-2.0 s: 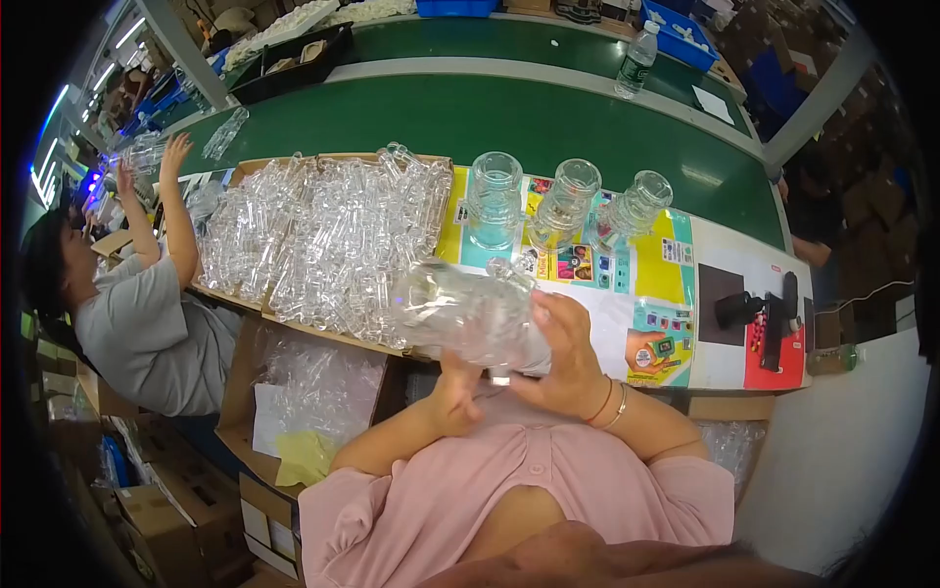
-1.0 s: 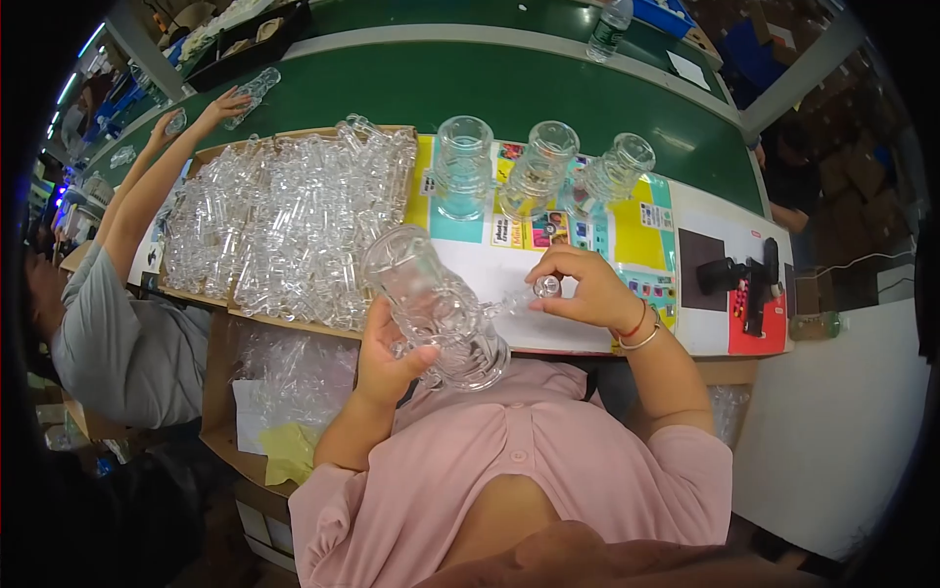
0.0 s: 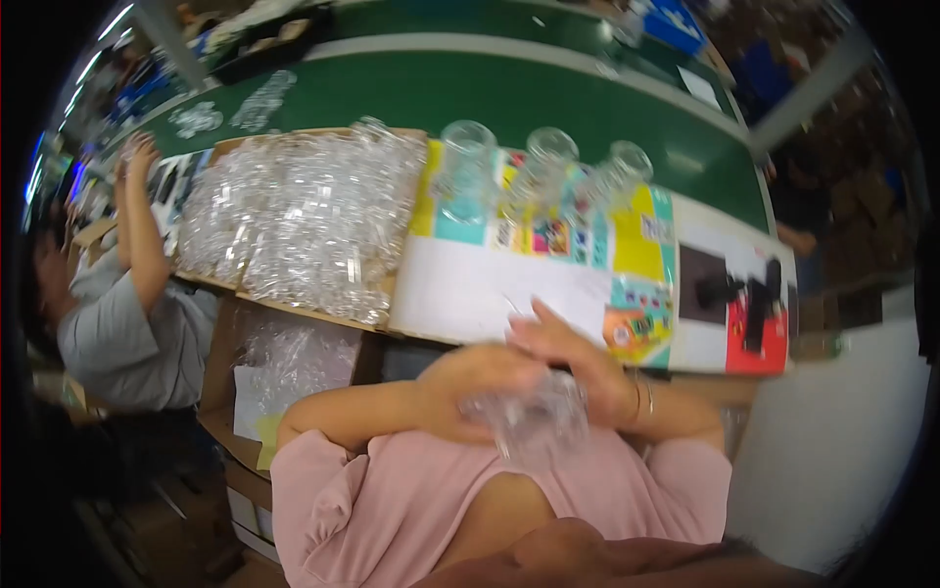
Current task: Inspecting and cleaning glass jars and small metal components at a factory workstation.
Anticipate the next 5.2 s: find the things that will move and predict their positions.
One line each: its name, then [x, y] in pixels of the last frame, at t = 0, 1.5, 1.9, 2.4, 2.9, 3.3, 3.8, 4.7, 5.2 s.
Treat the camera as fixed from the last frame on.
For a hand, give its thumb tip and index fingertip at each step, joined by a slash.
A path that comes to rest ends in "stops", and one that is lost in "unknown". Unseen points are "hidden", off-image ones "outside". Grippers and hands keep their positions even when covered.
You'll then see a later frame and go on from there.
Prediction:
clear glass jar body: [536, 419] [434, 78] [416, 84] stops
black squeeze bottle with nozzle: [715, 291] [715, 291] [715, 291] [715, 291] [714, 284] [693, 313] [680, 305] [657, 347] [649, 386]
small clear glass tube piece: hidden hidden hidden [198, 205] [513, 286] [543, 301] [555, 314] [555, 314] [541, 314]
left hand: [504, 437]/[532, 375] [432, 120]/[430, 95] [227, 198]/[216, 199] [195, 218]/[189, 201] [489, 302]/[480, 268] [522, 322]/[505, 288] [530, 344]/[508, 316] [528, 348]/[508, 320] [526, 344]/[517, 311]
right hand: [602, 408]/[529, 342] [581, 331]/[583, 317] [580, 325]/[582, 311] [643, 317]/[657, 300] [697, 285]/[710, 281] [682, 345]/[703, 300] [716, 291]/[678, 266] [653, 365]/[661, 307] [608, 390]/[646, 351]

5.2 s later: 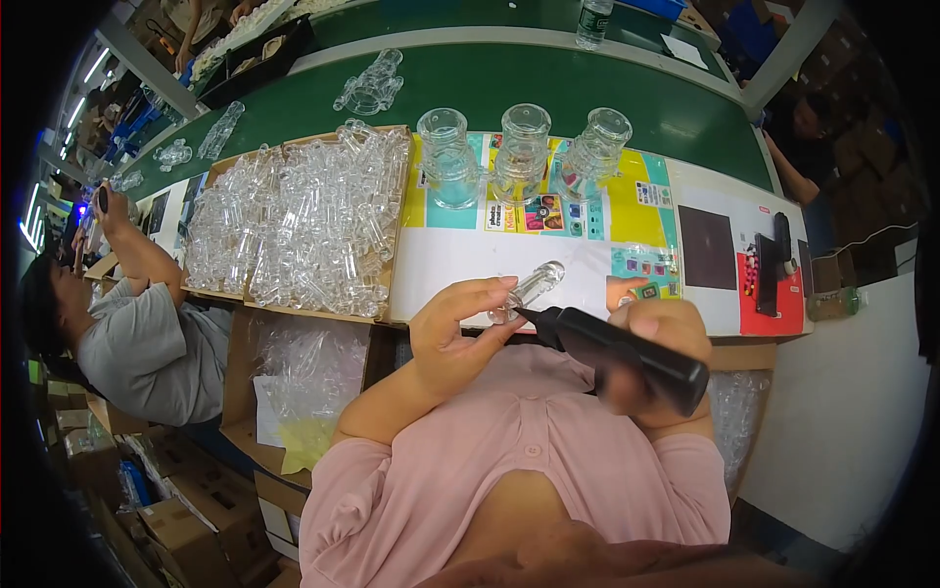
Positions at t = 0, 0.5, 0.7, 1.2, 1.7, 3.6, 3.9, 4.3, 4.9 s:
black squeeze bottle with nozzle: [629, 357] [618, 388] [608, 398] [599, 399] [630, 232] [638, 261] stops
small clear glass tube piece: [527, 291] [526, 339] [525, 336] [517, 310] [500, 266] [472, 229] stops
small clear glass tube piece: hidden hidden hidden hidden hidden [508, 313] [507, 314] [501, 291] [527, 281]
left hand: [517, 323]/[500, 290] [504, 334]/[501, 281] [504, 334]/[500, 286] [507, 333]/[485, 288] [508, 268]/[497, 228] [518, 300]/[525, 277] [506, 336]/[518, 300] [504, 298]/[509, 275] [498, 288]/[508, 260]
right hand: [597, 365]/[631, 318] [590, 418]/[639, 379] [585, 409]/[625, 385] [591, 392]/[617, 389] [654, 218]/[635, 215] [659, 242]/[647, 242] [662, 243]/[645, 239] [662, 244]/[646, 237] [664, 236]/[647, 236]

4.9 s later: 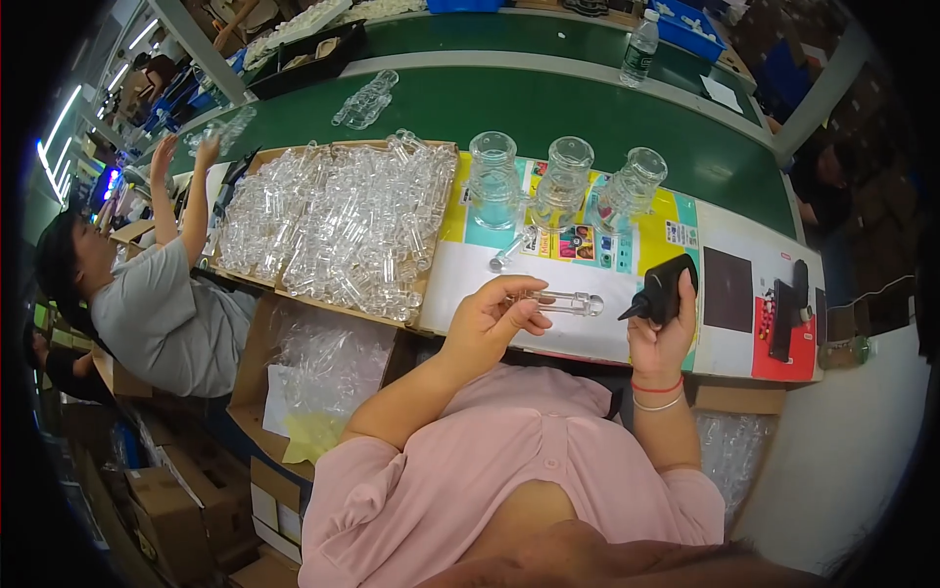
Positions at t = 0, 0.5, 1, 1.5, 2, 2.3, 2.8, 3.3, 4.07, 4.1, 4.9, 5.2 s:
black squeeze bottle with nozzle: [665, 290] [680, 326] [659, 367] [661, 351] [641, 396] [638, 408] [612, 420] [669, 346] [725, 283] stops
small clear glass tube piece: [558, 303] [577, 306] [577, 306] [575, 310] [565, 315] [570, 337] [566, 331] [565, 312] [572, 311] [573, 311] [583, 320] [631, 302]
left hand: [531, 306]/[542, 281] [551, 340]/[549, 299] [552, 346]/[546, 308] [546, 346]/[546, 312] [546, 341]/[552, 309] [548, 354]/[550, 312] [546, 349]/[538, 310] [549, 337]/[543, 310] [566, 287]/[576, 276] [566, 286]/[576, 277] [581, 301]/[573, 290] [511, 220]/[463, 194]
right hand: [688, 273]/[672, 272] [702, 328]/[678, 298] [644, 382]/[672, 329] [664, 369]/[672, 316] [617, 408]/[661, 370] [604, 429]/[655, 395] [612, 412]/[632, 412] [671, 360]/[714, 304] [716, 278]/[735, 276] [715, 278]/[735, 276] [603, 324]/[611, 285] [648, 295]/[656, 270]

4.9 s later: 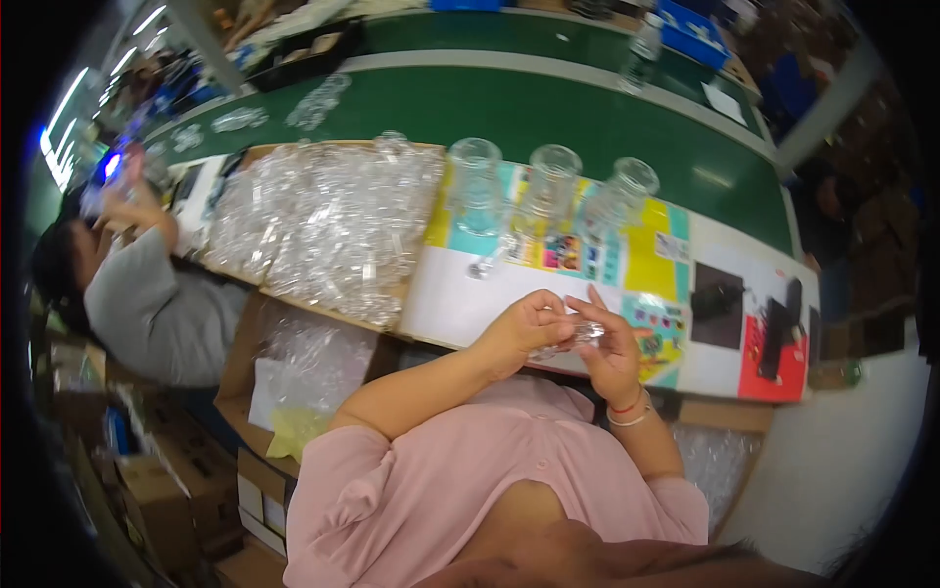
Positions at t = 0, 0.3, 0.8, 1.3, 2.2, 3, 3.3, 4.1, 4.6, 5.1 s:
clear glass jar body: [476, 185] [493, 193] [479, 189] [499, 285] [548, 364] [437, 280] [442, 287] [459, 290] [492, 309] [523, 472]
small clear glass tube piece: [492, 256] [492, 256] [492, 256] [492, 256] [492, 256] [492, 256] [492, 256] [542, 314] [553, 351] [566, 355]
small clear glass tube piece: [570, 338] [623, 322] [618, 323] [585, 331] [592, 368] [485, 254] hidden hidden hidden hidden
left hand: [570, 318]/[563, 306] [509, 229]/[463, 199] [518, 213]/[458, 181] [485, 338]/[510, 282] [528, 425]/[548, 335] [467, 374]/[462, 292] [429, 335]/[405, 267] [468, 357]/[464, 280] [489, 376]/[493, 292] [506, 472]/[543, 451]
right hand: [589, 344]/[601, 305] [641, 317]/[652, 291] [635, 321]/[650, 294] [599, 333]/[610, 287] [629, 378]/[604, 315] [500, 360]/[534, 284] [488, 357]/[477, 305] [546, 331]/[546, 304] [549, 374]/[559, 339] [581, 486]/[521, 426]

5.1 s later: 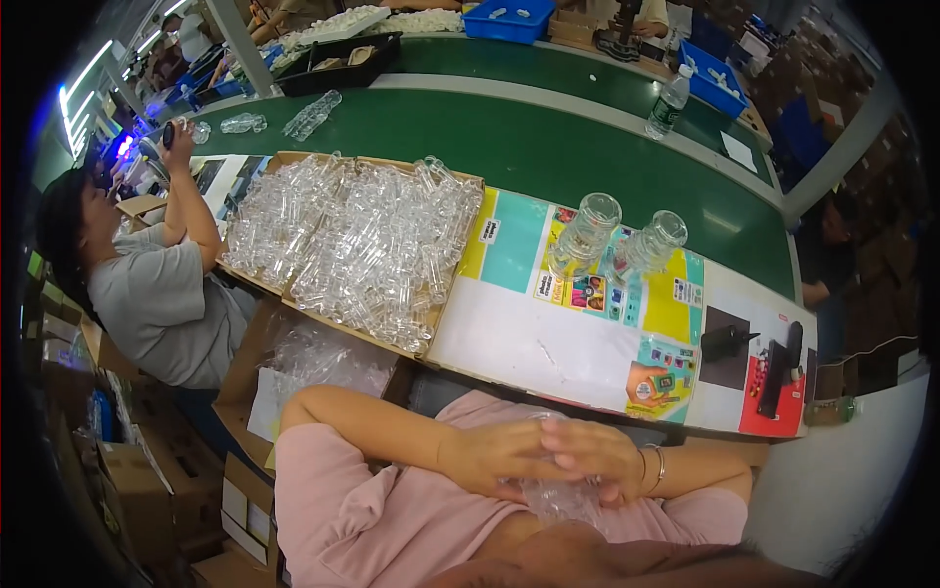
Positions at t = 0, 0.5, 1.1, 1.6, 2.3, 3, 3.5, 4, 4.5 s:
clear glass jar body: [561, 492] [572, 346] [573, 305] [529, 129] [487, 134] stops
black squeeze bottle with nozzle: [724, 343] [724, 343] [724, 343] [724, 343] [724, 343] [724, 343] [726, 341] [709, 372] [733, 403]
small clear glass tube piece: hidden hidden hidden hidden hidden [297, 173] [557, 327] [556, 334] [538, 325]
left hand: [530, 495]/[572, 473] [556, 389]/[557, 324] [519, 303]/[527, 270] [539, 138]/[515, 114] [315, 195]/[299, 192] [291, 181]/[299, 174] [525, 346]/[522, 323] [552, 331]/[558, 304] [524, 332]/[529, 312]
right hand: [612, 503]/[553, 450] [640, 322]/[607, 295] [649, 365]/[661, 345] [635, 378]/[641, 366] [634, 377]/[637, 368] [730, 368]/[764, 372] [702, 344]/[721, 334] [680, 391]/[704, 363] [723, 421]/[738, 388]

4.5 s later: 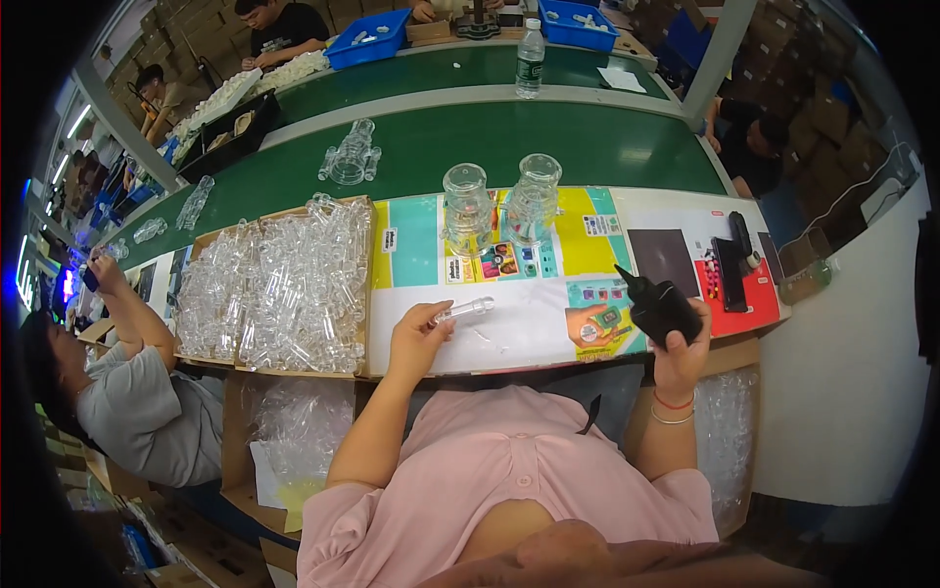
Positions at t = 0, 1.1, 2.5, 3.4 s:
black squeeze bottle with nozzle: [662, 312] [524, 400] [531, 438] [502, 477]
small clear glass tube piece: [463, 312] [499, 341] [484, 370] [464, 383]
left hand: [452, 322]/[450, 302] [487, 376]/[465, 348] [477, 389]/[463, 348] [461, 398]/[437, 371]
right hand: [675, 335]/[683, 298] [608, 371]/[606, 306] [559, 456]/[580, 414] [544, 461]/[553, 451]

